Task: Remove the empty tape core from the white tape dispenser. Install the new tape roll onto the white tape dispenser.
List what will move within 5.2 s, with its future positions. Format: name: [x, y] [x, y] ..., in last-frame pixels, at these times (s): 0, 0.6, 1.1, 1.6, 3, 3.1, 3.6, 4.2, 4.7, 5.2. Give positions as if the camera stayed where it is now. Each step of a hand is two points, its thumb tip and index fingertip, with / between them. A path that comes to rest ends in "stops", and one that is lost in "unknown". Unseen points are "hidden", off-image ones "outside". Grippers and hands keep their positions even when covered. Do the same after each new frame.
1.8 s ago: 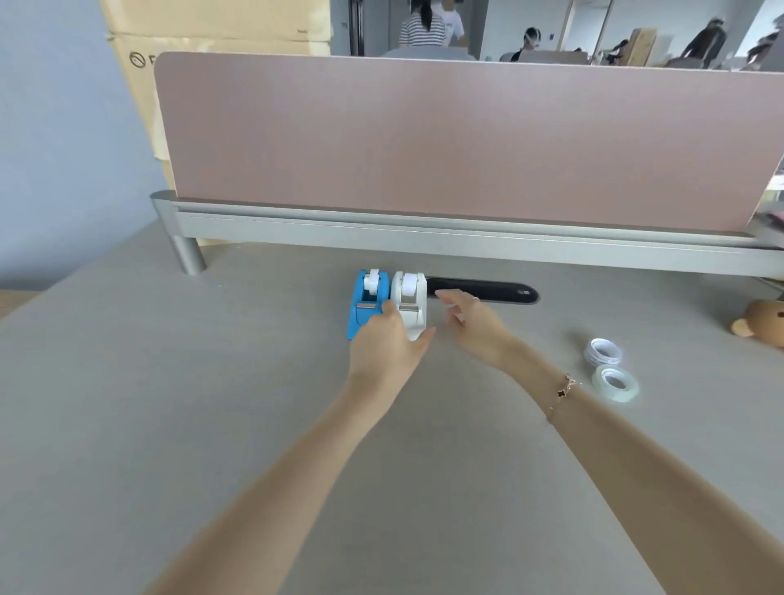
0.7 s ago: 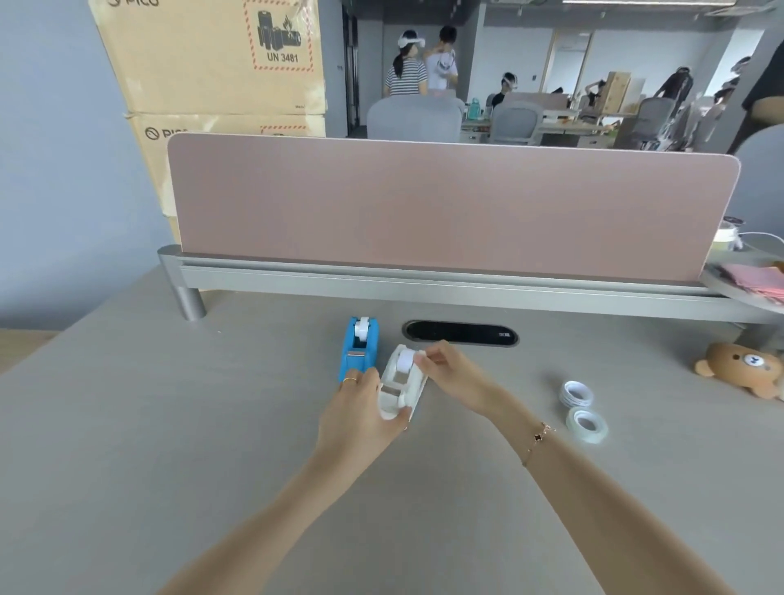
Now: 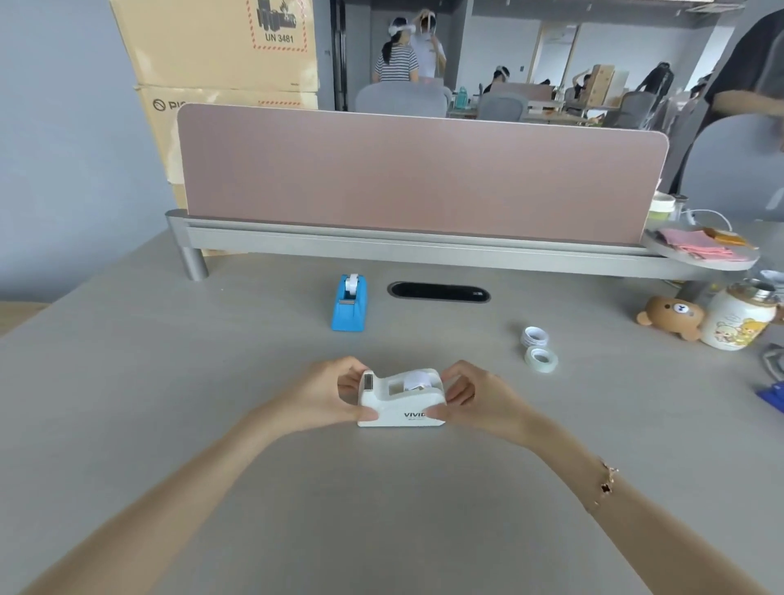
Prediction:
white tape dispenser: [402, 402] [397, 441] [401, 446] [402, 453] [432, 465] stops
empty white tape core: [416, 382] [417, 408] [424, 409] [420, 392] [444, 383] [444, 384] [479, 381] [580, 376] [594, 366] [597, 371]
small white dispenser spindle: hidden hidden hidden hidden [428, 386] [429, 387] [430, 485] [433, 497] stops
left hand: [375, 417]/[373, 384] [371, 442]/[381, 380] [383, 440]/[383, 396] [403, 415]/[401, 386] [429, 402]/[419, 389] [428, 399]/[418, 391] [433, 484]/[430, 478] [434, 521]/[427, 483] [448, 497]/[434, 485] [448, 499]/[438, 485]
right hand: [428, 414]/[437, 389] [419, 428]/[419, 382] [414, 408]/[415, 403] [424, 381]/[424, 383] [437, 374]/[433, 384] [436, 377]/[433, 386] [468, 377]/[473, 384] [563, 384]/[575, 367] [578, 371]/[586, 358] [526, 366]/[546, 350]

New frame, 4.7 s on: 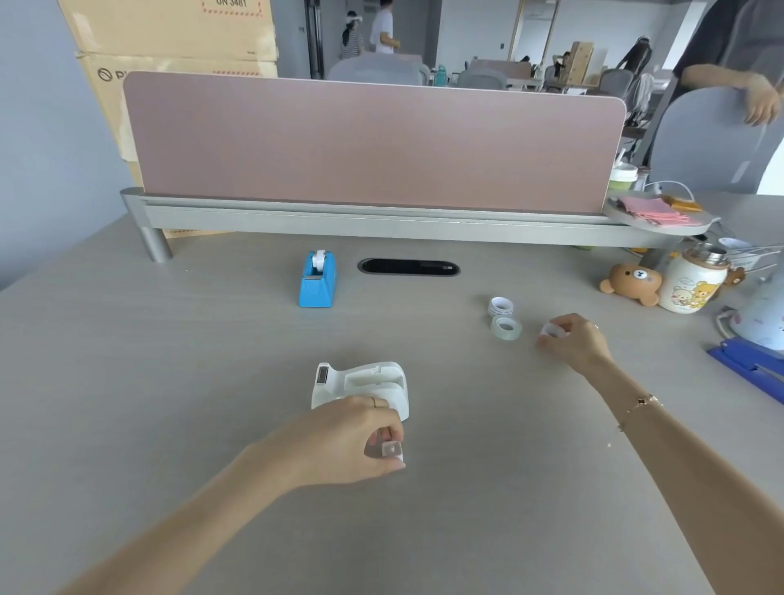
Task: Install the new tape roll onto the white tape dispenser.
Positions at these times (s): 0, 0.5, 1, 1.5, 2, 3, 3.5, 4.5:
small white dispenser spindle: [392, 451] [393, 454] [392, 445] [401, 419] [403, 381] stops
clear tape roll: [506, 328] [506, 328] [506, 327] [492, 339] [435, 377] [404, 395] [406, 388] [401, 389]
left hand: [406, 458]/[393, 448] [405, 460]/[397, 448] [400, 449]/[396, 444] [402, 421]/[401, 419] [396, 391]/[400, 373] [402, 403]/[399, 381] [415, 396]/[410, 385] [401, 382]/[400, 352]
right hand: [540, 338]/[549, 326] [490, 335]/[511, 319] [497, 332]/[515, 319] [480, 351]/[479, 329] [449, 364]/[424, 367] [417, 378]/[384, 381] [405, 380]/[383, 383] [412, 378]/[400, 375]

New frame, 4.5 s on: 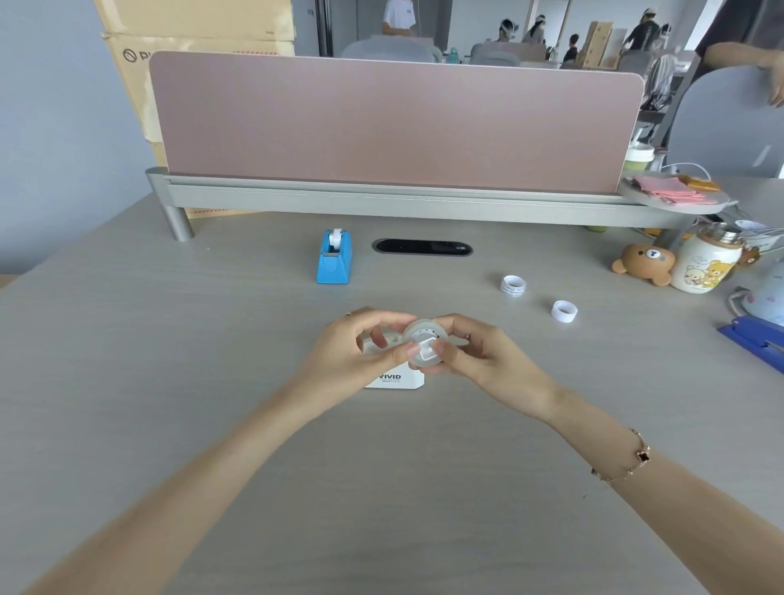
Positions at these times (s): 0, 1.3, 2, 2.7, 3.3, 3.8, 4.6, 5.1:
left hand: [420, 345]/[419, 318] [424, 353]/[410, 333] [410, 340]/[406, 329] [398, 329]/[403, 343] [408, 347]/[407, 344] [416, 376]/[420, 327] [401, 369]/[412, 338] [410, 374]/[415, 333]

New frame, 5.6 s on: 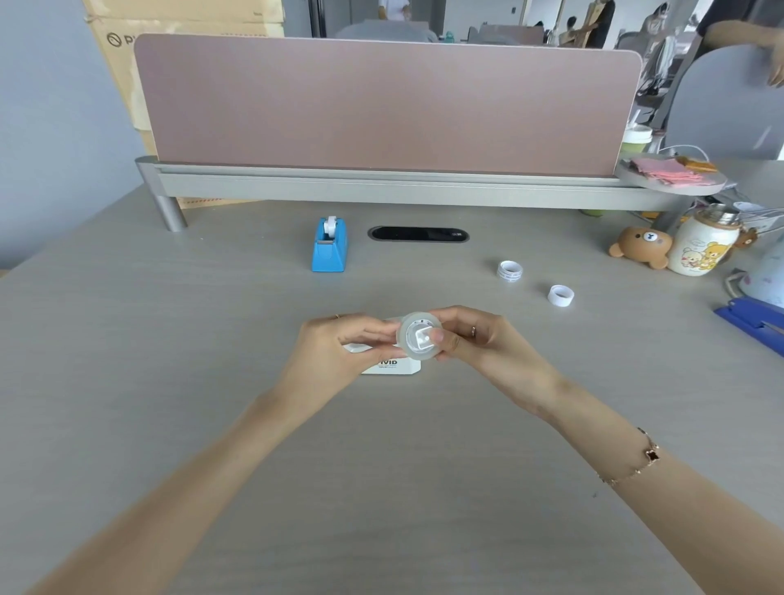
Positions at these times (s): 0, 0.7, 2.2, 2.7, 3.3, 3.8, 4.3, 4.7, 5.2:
small white dispenser spindle: [423, 336] [416, 334] [409, 328] [407, 323] [404, 329] [409, 333] [408, 343] [407, 336] [421, 306]
clear tape roll: [420, 335] [417, 327] [412, 321] [411, 316] [408, 322] [409, 326] [406, 337] [406, 335] [421, 316]
left hand: [399, 352]/[398, 332] [404, 310]/[410, 329] [396, 306]/[405, 321] [393, 302]/[404, 309] [395, 304]/[400, 323] [394, 305]/[407, 299] [387, 314]/[400, 315] [385, 312]/[388, 316] [369, 298]/[380, 307]
right hand: [430, 330]/[415, 323] [426, 335]/[420, 318] [417, 330]/[416, 312] [416, 327]/[415, 308] [406, 334]/[406, 314] [417, 318]/[417, 291] [411, 324]/[417, 302] [414, 318]/[417, 304] [433, 314]/[411, 306]

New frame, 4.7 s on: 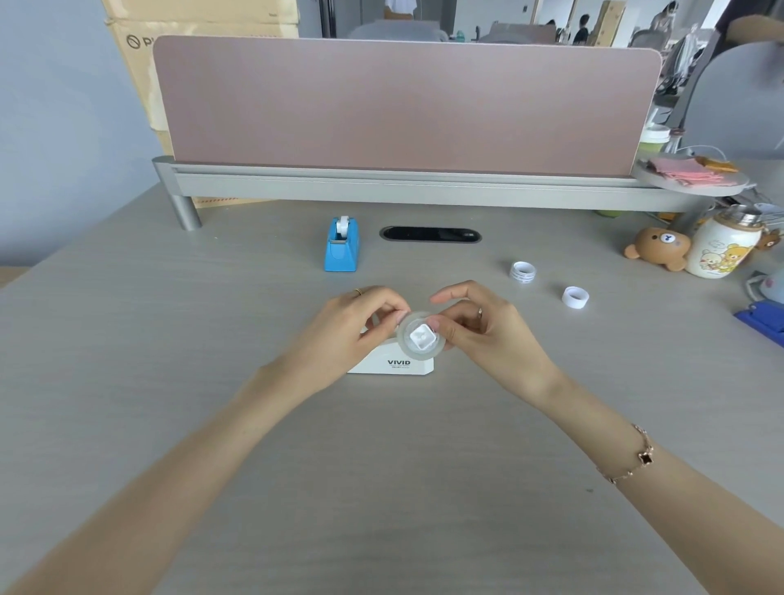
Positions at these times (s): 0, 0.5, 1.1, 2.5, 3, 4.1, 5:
small white dispenser spindle: [421, 336] [435, 306] hidden [413, 314] [402, 326] hidden hidden
clear tape roll: [420, 335] [435, 316] [422, 303] [414, 312] [405, 322] [401, 329] [402, 330]
left hand: [399, 313]/[402, 316] [384, 298]/[394, 307] [391, 286]/[393, 300] [332, 288]/[332, 299] [328, 305]/[327, 312] [328, 314]/[329, 325] [335, 331]/[338, 338]
right hand: [429, 319]/[431, 304] [447, 314]/[426, 307] [421, 306]/[426, 295] [413, 313]/[416, 306] [399, 329]/[405, 321] [407, 331]/[403, 331] [413, 328]/[405, 326]

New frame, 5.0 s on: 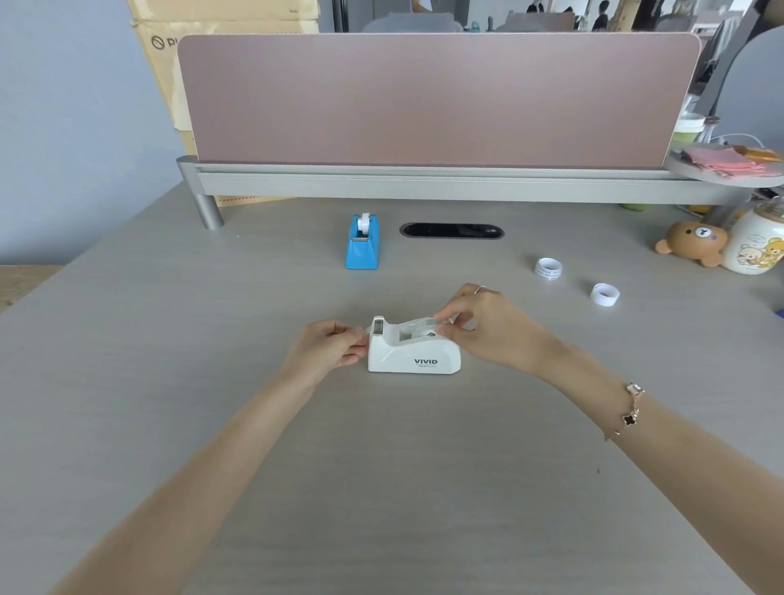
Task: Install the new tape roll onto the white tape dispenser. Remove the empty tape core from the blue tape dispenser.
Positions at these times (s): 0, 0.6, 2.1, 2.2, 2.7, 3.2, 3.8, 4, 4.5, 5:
white tape dispenser: [414, 351] [415, 350] [424, 342] [423, 342] [421, 287] [414, 246] stops
blue tape dispenser: [363, 243] [363, 243] [363, 243] [363, 243] [363, 243] [363, 243] [363, 243] [365, 242] [359, 253] [365, 305]
clear tape roll: [428, 329] [428, 328] [429, 308] [429, 308] [424, 262] [415, 225] stops
left hand: [360, 329]/[362, 336] [365, 334]/[364, 345] [416, 373]/[425, 336] [416, 375]/[425, 337] [409, 315]/[416, 299] [406, 267]/[399, 274] [364, 231]/[349, 224] [378, 244]/[346, 235] [367, 269]/[349, 269] [358, 326]/[348, 316]
right hand: [440, 327]/[431, 324] [440, 329]/[431, 325] [436, 359]/[427, 345] [433, 367]/[424, 339] [432, 303]/[428, 296] [425, 260]/[425, 261] [437, 269]/[433, 259] [441, 274]/[439, 262] [443, 285]/[436, 272] [407, 317]/[407, 283]

